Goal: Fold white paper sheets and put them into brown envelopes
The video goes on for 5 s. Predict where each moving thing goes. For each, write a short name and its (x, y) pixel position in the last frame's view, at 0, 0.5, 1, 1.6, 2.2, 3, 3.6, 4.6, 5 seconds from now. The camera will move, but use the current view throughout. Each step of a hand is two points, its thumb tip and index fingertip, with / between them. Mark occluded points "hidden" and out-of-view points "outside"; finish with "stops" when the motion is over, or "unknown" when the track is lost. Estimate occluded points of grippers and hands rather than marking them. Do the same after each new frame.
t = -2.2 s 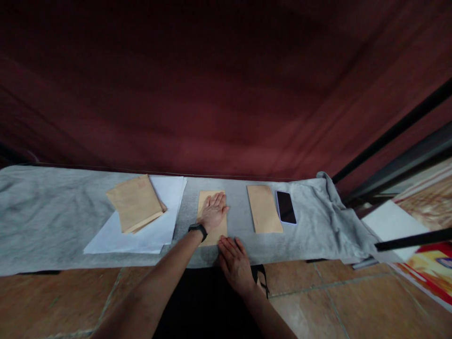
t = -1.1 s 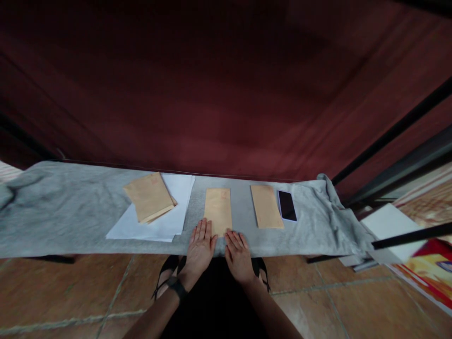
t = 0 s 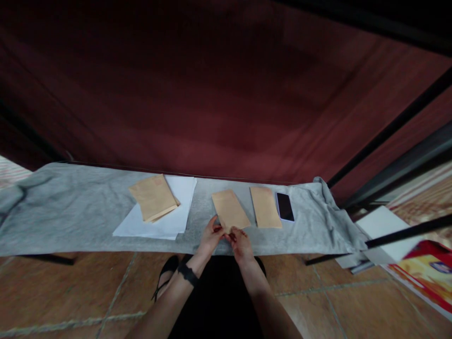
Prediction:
left hand: (225, 227)/(220, 216) (212, 225)/(212, 217) (225, 211)/(225, 202) (231, 208)/(234, 199) (233, 218)/(235, 207) (233, 237)/(239, 224) (229, 253)/(240, 233) (229, 254)/(238, 236) (229, 249)/(237, 237)
right hand: (233, 226)/(232, 231) (232, 234)/(227, 233) (231, 242)/(226, 231) (231, 243)/(226, 230) (231, 243)/(226, 231) (238, 237)/(233, 234) (241, 232)/(234, 230) (226, 211)/(225, 202) (226, 211)/(225, 201)

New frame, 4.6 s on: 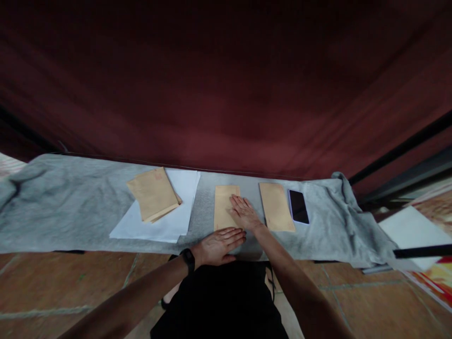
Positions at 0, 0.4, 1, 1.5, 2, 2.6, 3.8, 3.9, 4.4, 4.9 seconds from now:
left hand: (236, 260)/(246, 241) (236, 255)/(244, 241) (221, 240)/(233, 236) (216, 239)/(226, 234) (223, 246)/(231, 235) (226, 236)/(231, 226) (240, 218)/(243, 207) (240, 219)/(243, 208) (238, 215)/(235, 201) (237, 238)/(243, 225)
right hand: (232, 211)/(231, 199) (232, 211)/(231, 199) (234, 230)/(230, 215) (235, 239)/(231, 224) (232, 210)/(232, 197) (232, 252)/(229, 233) (240, 248)/(232, 238) (241, 248)/(232, 238) (242, 249)/(233, 238) (243, 248)/(237, 234)

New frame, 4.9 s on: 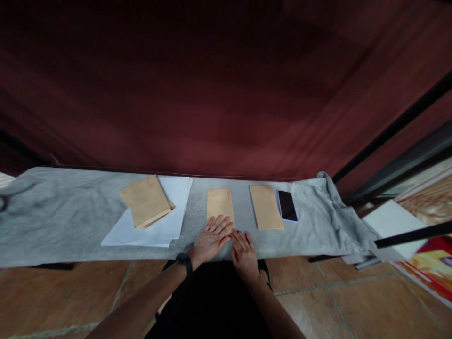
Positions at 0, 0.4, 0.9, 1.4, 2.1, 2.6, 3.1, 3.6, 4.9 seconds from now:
left hand: (228, 240)/(234, 226) (224, 255)/(231, 237) (223, 261)/(227, 239) (221, 261)/(224, 238) (201, 245)/(217, 235) (202, 245)/(216, 234) (218, 237)/(220, 225) (218, 238)/(221, 223) (231, 217)/(232, 206)
right hand: (235, 249)/(229, 235) (236, 250)/(231, 236) (223, 244)/(224, 228) (227, 248)/(231, 231) (235, 243)/(230, 232) (237, 244)/(230, 235) (222, 220)/(220, 208) (223, 216)/(226, 203) (229, 250)/(225, 237)

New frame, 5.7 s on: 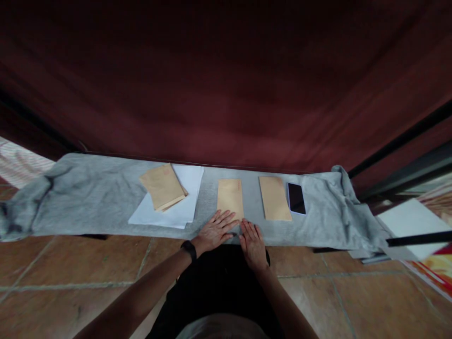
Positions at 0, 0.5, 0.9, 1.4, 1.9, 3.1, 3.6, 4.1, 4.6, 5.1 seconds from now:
brown paper envelope: (230, 202) (230, 202) (230, 202) (230, 202) (230, 202) (230, 200) (229, 187) (235, 204) (230, 204) (230, 204)
left hand: (232, 236)/(239, 222) (232, 239)/(238, 222) (229, 241)/(236, 224) (218, 241)/(224, 224) (237, 232)/(239, 216) (229, 226)/(231, 215) (223, 196)/(228, 199) (232, 219)/(233, 221) (230, 220)/(232, 224) (225, 226)/(228, 234)
right hand: (242, 237)/(240, 223) (235, 237)/(236, 222) (237, 237)/(238, 222) (243, 236)/(243, 223) (235, 236)/(236, 221) (242, 216)/(241, 210) (250, 213)/(248, 204) (244, 238)/(239, 223) (241, 240)/(237, 224) (235, 242)/(234, 227)

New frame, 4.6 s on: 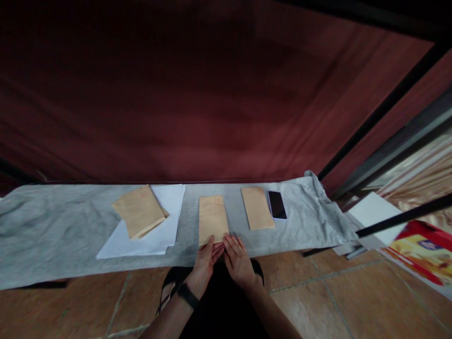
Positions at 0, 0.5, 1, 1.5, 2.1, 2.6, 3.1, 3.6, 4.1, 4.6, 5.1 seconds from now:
left hand: (215, 237)/(217, 241) (210, 243)/(214, 252) (223, 217)/(224, 207) (226, 221)/(228, 210) (222, 250)/(226, 234) (218, 258)/(223, 242) (207, 248)/(220, 241) (205, 250)/(219, 242) (208, 248)/(218, 241) (223, 220)/(224, 209) (224, 216)/(226, 206)
right hand: (228, 256)/(222, 240) (222, 260)/(219, 244) (222, 255)/(218, 240) (223, 256)/(218, 240) (225, 254)/(218, 242) (216, 222)/(215, 212) (218, 220)/(218, 209) (220, 225)/(218, 214) (224, 260)/(218, 245) (224, 255)/(219, 243) (225, 254)/(219, 242)

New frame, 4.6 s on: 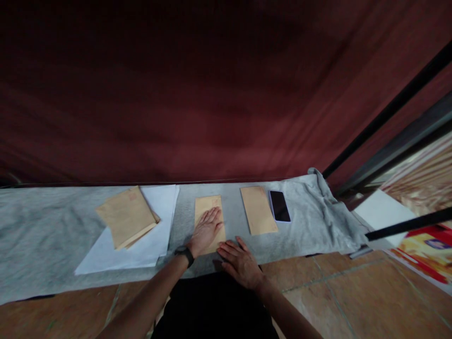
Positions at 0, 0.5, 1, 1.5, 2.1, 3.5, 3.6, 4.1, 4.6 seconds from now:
left hand: (221, 224)/(221, 212) (222, 220)/(224, 209) (224, 238)/(227, 224) (213, 268)/(221, 248) (207, 273)/(214, 252) (207, 273)/(209, 249) (206, 274)/(207, 249) (214, 280)/(216, 254) (205, 282)/(207, 254)
right hand: (222, 266)/(217, 252) (223, 264)/(216, 251) (225, 261)/(218, 252) (227, 263)/(221, 251) (212, 244)/(212, 230) (216, 268)/(221, 246) (217, 268)/(222, 247) stops

